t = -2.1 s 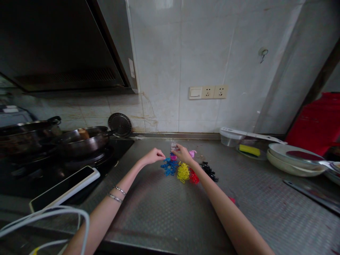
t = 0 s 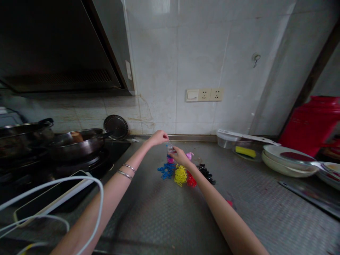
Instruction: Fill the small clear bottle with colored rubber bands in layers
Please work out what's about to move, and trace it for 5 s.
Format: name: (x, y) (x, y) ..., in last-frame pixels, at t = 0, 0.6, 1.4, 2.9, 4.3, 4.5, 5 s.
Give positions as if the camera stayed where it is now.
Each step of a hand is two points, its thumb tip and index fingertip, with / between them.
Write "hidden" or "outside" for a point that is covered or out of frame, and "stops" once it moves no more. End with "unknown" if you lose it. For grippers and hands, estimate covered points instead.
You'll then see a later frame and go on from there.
bunch of blue rubber bands: hidden hidden (163, 166) (161, 156) hidden hidden hidden
left hand: (168, 140)/(169, 141) (162, 162)/(160, 163) (162, 168)/(162, 167) (160, 157)/(160, 156) (169, 142)/(170, 140) (169, 139)/(169, 139) (165, 163)/(165, 162)

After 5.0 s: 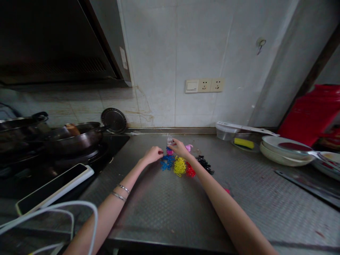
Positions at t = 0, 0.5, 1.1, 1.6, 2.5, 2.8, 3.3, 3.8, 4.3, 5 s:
bunch of blue rubber bands: hidden (166, 157) (164, 157) (160, 139) (170, 135) (169, 135) hidden hidden hidden hidden
blue rubber band: hidden hidden hidden (150, 159) (150, 159) (150, 159) (150, 159) (147, 160) (152, 143) hidden
left hand: (164, 155)/(164, 154) (165, 158)/(166, 157) (162, 156)/(164, 156) (159, 141)/(159, 141) (169, 135)/(170, 135) (169, 135)/(170, 136) (156, 144)/(157, 144) (147, 159)/(149, 159) (154, 143)/(155, 144) (167, 135)/(169, 134)

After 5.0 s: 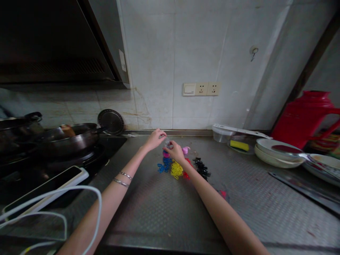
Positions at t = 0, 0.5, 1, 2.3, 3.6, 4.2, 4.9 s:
small clear bottle: (167, 149) (167, 149) (166, 149) (161, 148) stops
bunch of blue rubber bands: hidden hidden hidden (167, 161) (165, 140) (160, 137) (162, 137)
left hand: (165, 137)/(167, 136) (165, 158)/(162, 144) (167, 153)/(166, 150) (163, 153)/(161, 148) (163, 154)/(162, 151) stops
right hand: (165, 148)/(168, 144) (165, 148)/(168, 144) (163, 148)/(167, 142) (170, 160)/(167, 160) (166, 140)/(164, 139) (162, 137)/(160, 135) (163, 137)/(159, 135)

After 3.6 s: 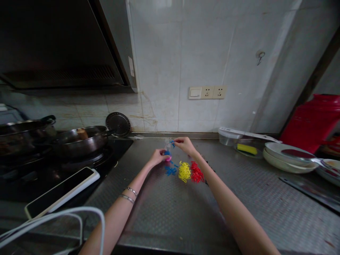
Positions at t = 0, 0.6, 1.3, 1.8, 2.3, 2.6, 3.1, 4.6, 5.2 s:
left hand: (170, 157)/(169, 154) (170, 157)/(169, 155) (170, 157)/(169, 155) (170, 157)/(169, 155) (171, 157)/(169, 153) (171, 157)/(169, 151) (171, 162)/(172, 161) (177, 165)/(175, 167) (177, 165)/(175, 167)
right hand: (174, 143)/(172, 142) (169, 139)/(167, 138) (171, 139)/(167, 138) (171, 140)/(169, 140) (166, 147)/(168, 139) (167, 150)/(169, 150) (171, 147)/(173, 148) stops

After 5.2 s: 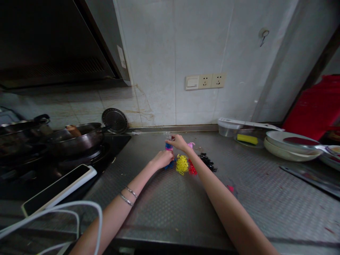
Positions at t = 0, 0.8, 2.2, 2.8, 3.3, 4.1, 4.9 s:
bunch of blue rubber bands: hidden hidden (166, 164) (168, 165) (167, 164) (164, 129) (168, 135)
left hand: (173, 159)/(172, 160) (174, 160)/(173, 160) (163, 162)/(164, 163) (165, 165)/(165, 165) (163, 164)/(166, 164) (161, 130)/(162, 129) (167, 133)/(169, 133)

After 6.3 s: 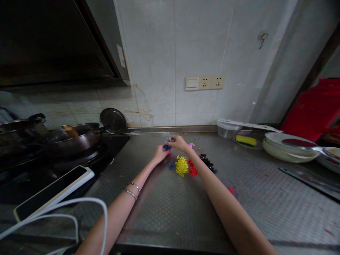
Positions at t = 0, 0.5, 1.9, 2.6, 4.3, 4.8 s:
bunch of blue rubber bands: (172, 166) (172, 166) hidden (168, 140) hidden hidden
right hand: (166, 143)/(169, 143) (174, 140)/(172, 139) (170, 166)/(170, 167) (170, 142)/(168, 141) (166, 144)/(168, 143) (166, 144)/(169, 144)

